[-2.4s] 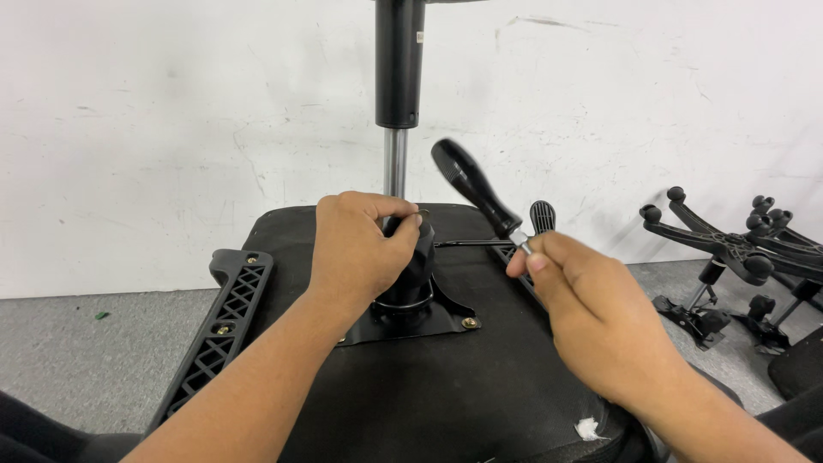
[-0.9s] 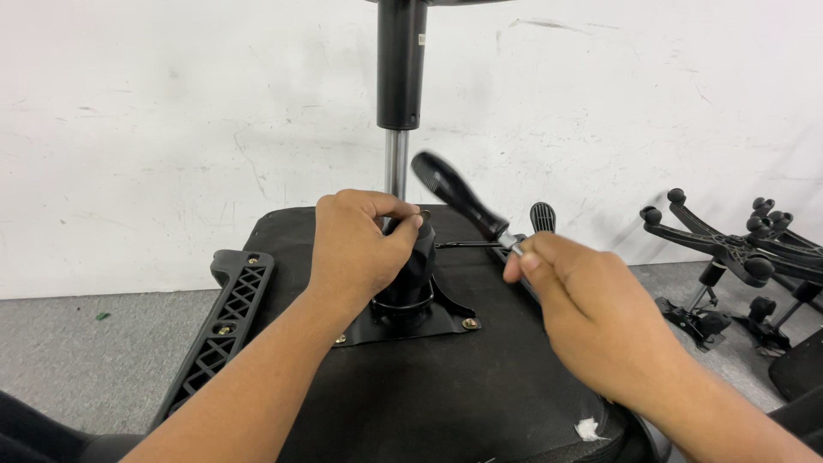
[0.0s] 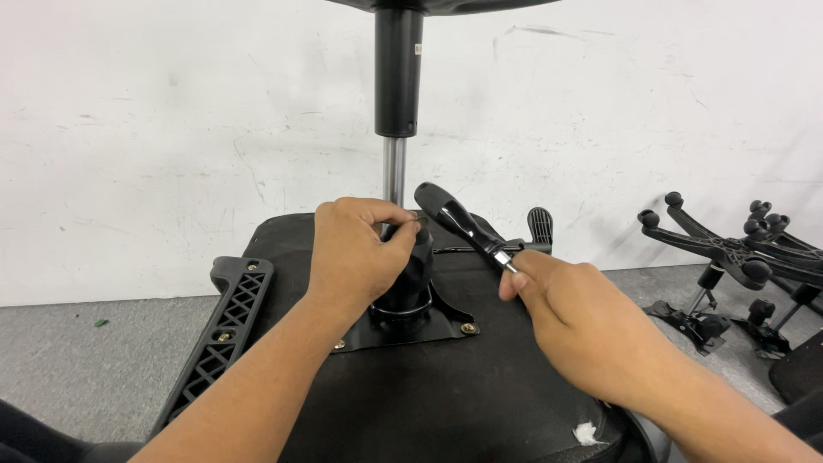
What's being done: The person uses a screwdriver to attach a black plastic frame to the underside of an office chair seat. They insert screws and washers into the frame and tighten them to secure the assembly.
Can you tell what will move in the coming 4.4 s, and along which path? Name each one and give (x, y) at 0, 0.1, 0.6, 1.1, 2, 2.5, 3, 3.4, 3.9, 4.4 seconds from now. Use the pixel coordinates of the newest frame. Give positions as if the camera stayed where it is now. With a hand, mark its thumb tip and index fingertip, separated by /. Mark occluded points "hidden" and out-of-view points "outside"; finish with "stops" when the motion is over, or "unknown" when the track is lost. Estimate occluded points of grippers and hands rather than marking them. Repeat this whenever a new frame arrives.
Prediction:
black-handled screwdriver: (471, 230) (492, 202) (496, 185) (466, 226) (541, 124) (509, 164) (490, 172) (517, 157) (456, 232) (465, 231)
right hand: (519, 277)/(518, 309) (537, 260)/(526, 290) (542, 241)/(537, 280) (517, 272)/(507, 304) (573, 207)/(548, 240) (559, 233)/(536, 261) (537, 243)/(525, 269) (548, 239)/(533, 265) (506, 272)/(498, 299) (523, 277)/(510, 304)

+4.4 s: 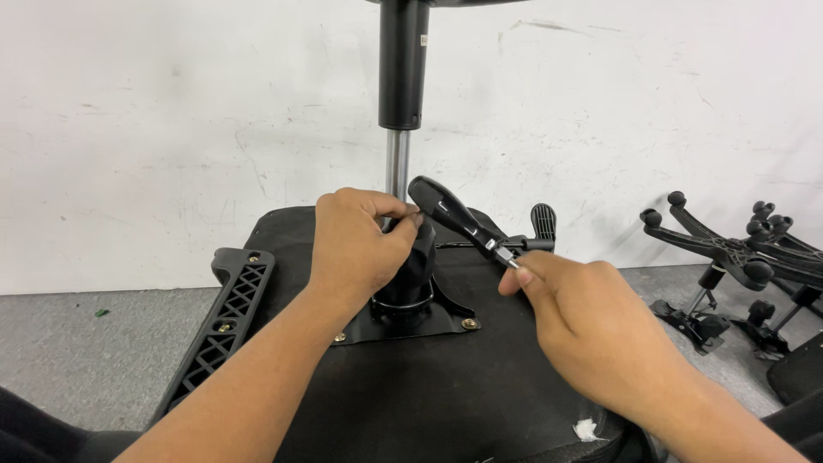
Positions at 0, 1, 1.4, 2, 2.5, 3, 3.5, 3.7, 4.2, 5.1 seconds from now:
black-handled screwdriver: (469, 228) (499, 156) (522, 136) (467, 224) (464, 226) (495, 213) (493, 243) (498, 244) (508, 249) (517, 244)
small brass washer: (420, 212) (421, 211) (421, 214) (420, 214) (420, 218) (417, 211) (415, 205) (447, 229) (477, 267) (525, 327)
left hand: (412, 222)/(414, 221) (412, 219)/(413, 216) (415, 220)/(415, 216) (412, 220)/(417, 218) (411, 221)/(414, 218) (411, 214)/(415, 217) (415, 205)/(400, 220) (446, 226)/(440, 222) (468, 343)/(470, 343) (520, 320)/(516, 327)
right hand: (527, 274)/(514, 302) (548, 225)/(530, 240) (575, 221)/(543, 232) (516, 265)/(503, 281) (517, 266)/(504, 282) (535, 257)/(512, 283) (538, 289)/(510, 308) (540, 285)/(516, 308) (548, 289)/(526, 312) (558, 293)/(530, 297)

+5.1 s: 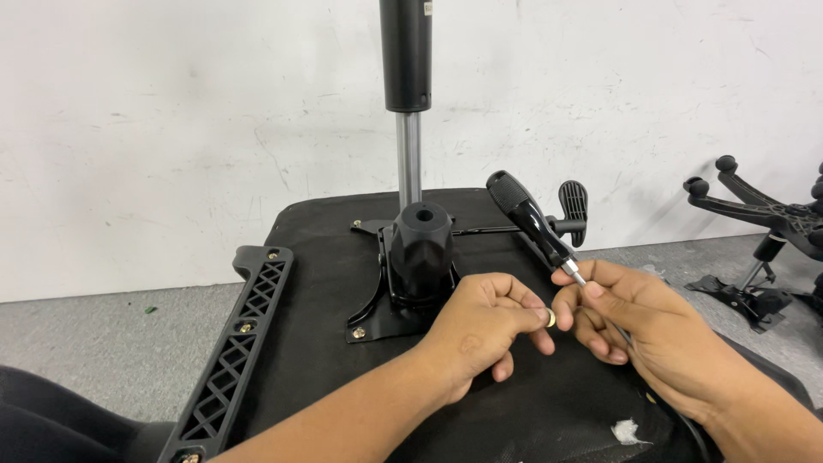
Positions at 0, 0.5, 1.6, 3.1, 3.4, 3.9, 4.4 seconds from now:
black-handled screwdriver: (539, 230) (559, 226) (576, 275) (609, 293) (610, 290) (619, 291) (609, 291)
small brass washer: (550, 318) (567, 309) (611, 338) (664, 361) (667, 364) (665, 364) (658, 363)
left hand: (544, 310)/(540, 318) (562, 300)/(557, 308) (604, 345)/(601, 337) (642, 349)/(630, 356) (646, 353)/(631, 358) (650, 362)/(620, 360) (649, 359)/(623, 360)
right hand: (585, 280)/(555, 286) (580, 287)/(568, 293) (622, 336)/(621, 327) (664, 348)/(671, 347) (665, 354)/(671, 348) (678, 364)/(674, 352) (665, 363)/(663, 347)

